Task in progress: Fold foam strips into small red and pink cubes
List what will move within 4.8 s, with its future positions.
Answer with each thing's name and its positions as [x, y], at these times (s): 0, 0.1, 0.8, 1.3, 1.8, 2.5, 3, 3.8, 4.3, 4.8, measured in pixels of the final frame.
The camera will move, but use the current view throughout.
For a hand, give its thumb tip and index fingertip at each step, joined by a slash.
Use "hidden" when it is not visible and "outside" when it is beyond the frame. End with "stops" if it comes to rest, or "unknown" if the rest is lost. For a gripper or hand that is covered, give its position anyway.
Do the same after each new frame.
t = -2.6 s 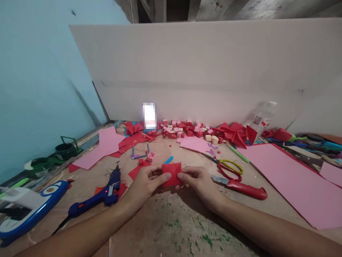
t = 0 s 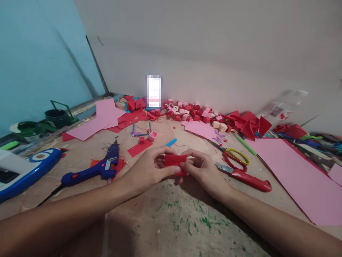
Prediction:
small red folded sheet: [175, 163] [175, 164] [173, 168] [177, 157] [177, 158] [177, 164] [178, 165] [178, 172] [178, 176] [176, 168]
left hand: [184, 167]/[182, 162] [183, 168]/[180, 162] [177, 169]/[174, 168] [174, 154]/[168, 149] [173, 155]/[174, 160] [177, 157]/[178, 159] [177, 162]/[182, 165] [176, 162]/[179, 172] [176, 163]/[177, 175] [173, 157]/[173, 167]
right hand: [176, 165]/[179, 164] [177, 164]/[180, 164] [179, 162]/[174, 165] [179, 157]/[178, 154] [178, 158]/[179, 160] [173, 165]/[173, 165] [176, 164]/[176, 166] [177, 162]/[177, 168] [178, 161]/[179, 173] [172, 169]/[171, 179]

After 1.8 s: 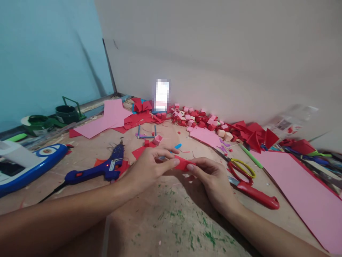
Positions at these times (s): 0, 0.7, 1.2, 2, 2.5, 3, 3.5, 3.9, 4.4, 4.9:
small red folded sheet: [183, 164] [183, 170] [184, 172] [184, 180] [184, 183] [182, 175] [182, 167] [182, 166] [183, 172] [186, 176]
left hand: [180, 161]/[180, 166] [184, 164]/[184, 165] [183, 168]/[188, 172] [183, 168]/[185, 179] [183, 170]/[183, 183] [179, 163]/[178, 173] [182, 164]/[176, 172] [185, 171]/[180, 179] [185, 175]/[179, 185] [182, 168]/[188, 167]
right hand: [185, 164]/[185, 166] [180, 171]/[178, 171] [183, 171]/[182, 172] [184, 169]/[183, 175] [184, 168]/[184, 180] [179, 176]/[176, 186] [178, 178]/[176, 185] [178, 178]/[177, 188] [183, 169]/[182, 177] [187, 170]/[184, 173]

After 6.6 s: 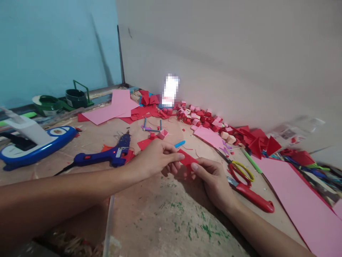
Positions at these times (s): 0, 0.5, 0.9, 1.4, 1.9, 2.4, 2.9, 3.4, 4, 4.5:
small red folded sheet: [186, 160] [188, 159] [190, 160] [187, 161] [186, 164] [187, 167] [188, 162] [189, 161] [185, 156] [186, 158]
left hand: [186, 158]/[181, 165] [188, 170]/[191, 161] [188, 166]/[188, 159] [185, 160]/[185, 158] [188, 163]/[187, 159] [189, 163]/[187, 161] [190, 161]/[187, 152] [191, 160]/[187, 164] [179, 160]/[181, 165] [172, 160]/[177, 163]
right hand: [190, 163]/[188, 173] [193, 162]/[187, 167] [194, 162]/[194, 168] [190, 162]/[192, 169] [189, 163]/[185, 164] [193, 163]/[188, 160] [194, 162]/[187, 157] [191, 163]/[188, 162] [194, 169]/[189, 160] [193, 171]/[185, 163]

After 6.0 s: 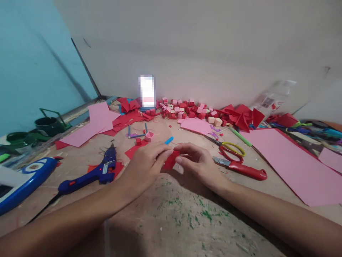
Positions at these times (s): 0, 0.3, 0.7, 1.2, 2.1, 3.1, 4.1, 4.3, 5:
small red folded sheet: [171, 160] [174, 164] [175, 164] [176, 159] [176, 153] [172, 151] [174, 157] stops
left hand: [170, 151]/[174, 158] [171, 153]/[176, 162] [175, 156]/[181, 158] [174, 155]/[177, 160] [176, 158]/[175, 165] [180, 160]/[173, 165] [172, 156]/[172, 156] [172, 155]/[170, 155] [172, 154]/[170, 146]
right hand: [175, 160]/[173, 153] [176, 158]/[174, 161] [177, 158]/[174, 161] [174, 160]/[172, 166] [172, 163]/[173, 174] [173, 165]/[168, 156] [175, 156]/[174, 162] stops

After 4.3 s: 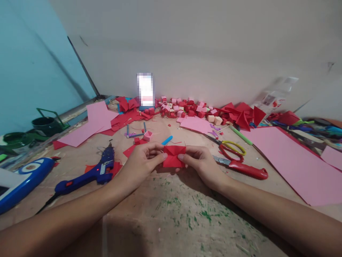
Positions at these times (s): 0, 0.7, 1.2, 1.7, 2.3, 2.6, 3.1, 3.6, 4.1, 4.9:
small red folded sheet: [174, 156] [174, 157] [173, 157] [175, 155] [177, 153] [178, 153] [172, 143] [173, 149] [175, 149] [177, 158]
left hand: [170, 155]/[168, 155] [171, 154]/[169, 146] [171, 154]/[169, 146] [169, 156]/[166, 142] [175, 164]/[181, 163] [172, 158]/[177, 163] [169, 149]/[170, 152] [169, 150]/[168, 156] [170, 153]/[168, 155] [174, 160]/[177, 160]
right hand: [175, 156]/[173, 160] [175, 156]/[172, 160] [175, 156]/[172, 160] [177, 154]/[173, 156] [177, 156]/[174, 155] [175, 153]/[173, 156] [177, 155]/[175, 153] [177, 155]/[177, 156] [174, 158]/[175, 142] [170, 163]/[167, 163]

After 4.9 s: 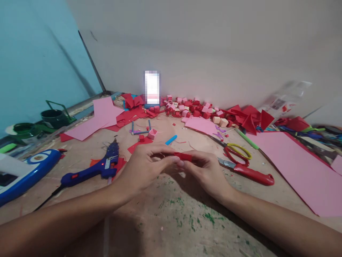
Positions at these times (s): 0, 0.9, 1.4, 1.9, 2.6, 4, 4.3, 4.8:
left hand: [180, 160]/[183, 159] [174, 155]/[177, 160] [176, 155]/[174, 156] [177, 157]/[180, 159] [177, 159]/[180, 162] [182, 166]/[179, 176] [185, 168]/[178, 177] [182, 164]/[172, 160]
right hand: [176, 162]/[172, 162] [186, 164]/[174, 163] [185, 162]/[174, 163] [179, 164]/[173, 163] [176, 165]/[172, 167] [183, 151]/[182, 155] [184, 151]/[183, 155] [181, 154]/[184, 168]

